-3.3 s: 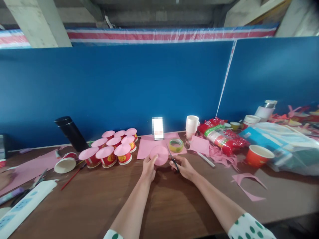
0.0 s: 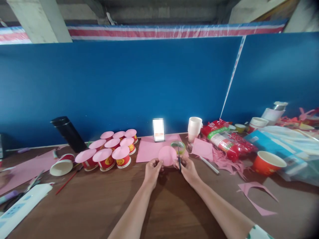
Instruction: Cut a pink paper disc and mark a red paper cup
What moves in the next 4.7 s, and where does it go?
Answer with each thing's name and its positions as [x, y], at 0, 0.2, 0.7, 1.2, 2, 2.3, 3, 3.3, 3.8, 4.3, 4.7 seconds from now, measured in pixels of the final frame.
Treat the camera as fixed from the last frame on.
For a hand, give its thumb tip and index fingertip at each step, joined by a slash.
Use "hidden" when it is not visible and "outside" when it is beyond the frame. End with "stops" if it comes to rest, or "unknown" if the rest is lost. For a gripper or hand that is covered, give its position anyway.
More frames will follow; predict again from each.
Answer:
pink paper disc: [167, 156] [168, 156] [158, 150] [151, 148] [161, 152] stops
black-handled scissors: [179, 159] [178, 161] [177, 164] [173, 173] stops
left hand: [163, 160]/[163, 162] [164, 160]/[163, 162] [155, 156]/[153, 157] [149, 154]/[147, 156] [157, 157]/[156, 158] stops
right hand: [174, 161]/[175, 159] [173, 163]/[174, 160] [172, 168]/[171, 163] [169, 176]/[166, 172] [168, 176]/[166, 172] [169, 176]/[167, 172] [169, 176]/[167, 174] [168, 176]/[167, 173] stops

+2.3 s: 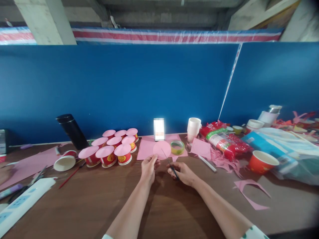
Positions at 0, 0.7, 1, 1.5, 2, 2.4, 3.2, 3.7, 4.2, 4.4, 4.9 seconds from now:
pink paper disc: [162, 150] [162, 150] [162, 150] [161, 150] [161, 150] [161, 150] [158, 149] [153, 146] [172, 157] [182, 172] [182, 172]
black-handled scissors: [172, 169] [173, 170] [173, 170] [173, 170] [173, 170] [173, 170] [172, 172] [175, 160] [187, 149] [185, 153] [167, 160]
left hand: [159, 155]/[157, 156] [158, 155]/[157, 156] [159, 155]/[157, 156] [159, 155]/[157, 156] [159, 155]/[157, 157] [158, 155]/[156, 157] [156, 154]/[153, 156] [152, 154]/[150, 154] [166, 160]/[164, 155] [166, 161]/[166, 159] [166, 160]/[167, 165]
right hand: [168, 172]/[167, 168] [168, 172]/[167, 170] [168, 172]/[167, 170] [168, 171]/[167, 170] [168, 170]/[167, 171] [168, 170]/[167, 170] [168, 173]/[167, 172] [174, 165]/[177, 162] [184, 153]/[188, 149] [182, 156]/[184, 154] [170, 168]/[167, 161]

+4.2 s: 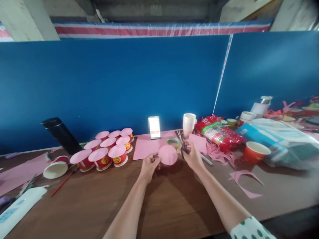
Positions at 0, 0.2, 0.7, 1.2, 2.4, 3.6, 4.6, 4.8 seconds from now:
pink paper disc: [168, 155] [177, 169] stops
black-handled scissors: [182, 145] [180, 149] [163, 158] [160, 158] [152, 155] [155, 155] stops
left hand: [162, 158]/[160, 153] [162, 160]/[162, 157] [162, 158]/[164, 163] [160, 156]/[160, 162] [152, 153]/[153, 157] [154, 153]/[155, 156] stops
right hand: [180, 150]/[184, 145] [178, 153]/[180, 150] [166, 166]/[163, 159] [164, 166]/[161, 157] [201, 142]/[198, 143] [205, 133]/[206, 134] [207, 137]/[206, 136] [205, 139]/[203, 139]

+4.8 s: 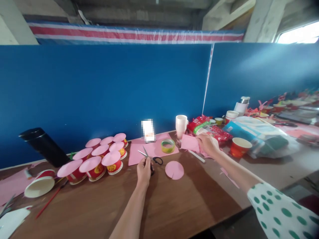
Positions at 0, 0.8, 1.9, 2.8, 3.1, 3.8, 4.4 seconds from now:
black-handled scissors: [151, 159] [161, 159] [197, 176] stops
red paper cup with gold emblem: hidden hidden hidden [178, 119] [177, 118] [175, 117] [170, 113]
left hand: [150, 157]/[152, 162] [153, 160]/[157, 159] stops
right hand: [197, 139]/[195, 139] [164, 162]/[160, 159] [198, 169]/[194, 170] [180, 120]/[178, 120] unknown

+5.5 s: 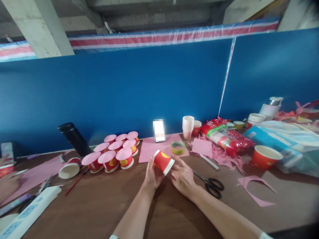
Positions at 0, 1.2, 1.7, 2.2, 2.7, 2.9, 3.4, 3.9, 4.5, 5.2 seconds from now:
red paper cup with gold emblem: [163, 162] [159, 153] stops
right hand: [171, 172]/[163, 171] [172, 167]/[169, 160] [170, 171]/[167, 160] [175, 164]/[173, 156] [179, 159]/[178, 153] [174, 166]/[172, 157] [170, 172]/[165, 162] [172, 171]/[166, 162] [181, 158]/[179, 152] [177, 162]/[174, 160]

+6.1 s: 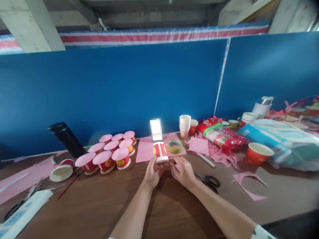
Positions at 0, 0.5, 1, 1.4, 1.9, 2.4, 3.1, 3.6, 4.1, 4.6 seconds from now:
white marker pen: [206, 160] [206, 160] [206, 160] [206, 160] [206, 160] [206, 160] [206, 160] [201, 156] [174, 149] [168, 165]
right hand: [173, 163]/[170, 160] [173, 162]/[171, 158] [172, 163]/[170, 159] [179, 164]/[176, 158] [196, 153]/[197, 144] [193, 145]/[197, 143] [199, 147]/[199, 143] [206, 159]/[206, 159] [177, 153]/[174, 148] [172, 167]/[167, 159]

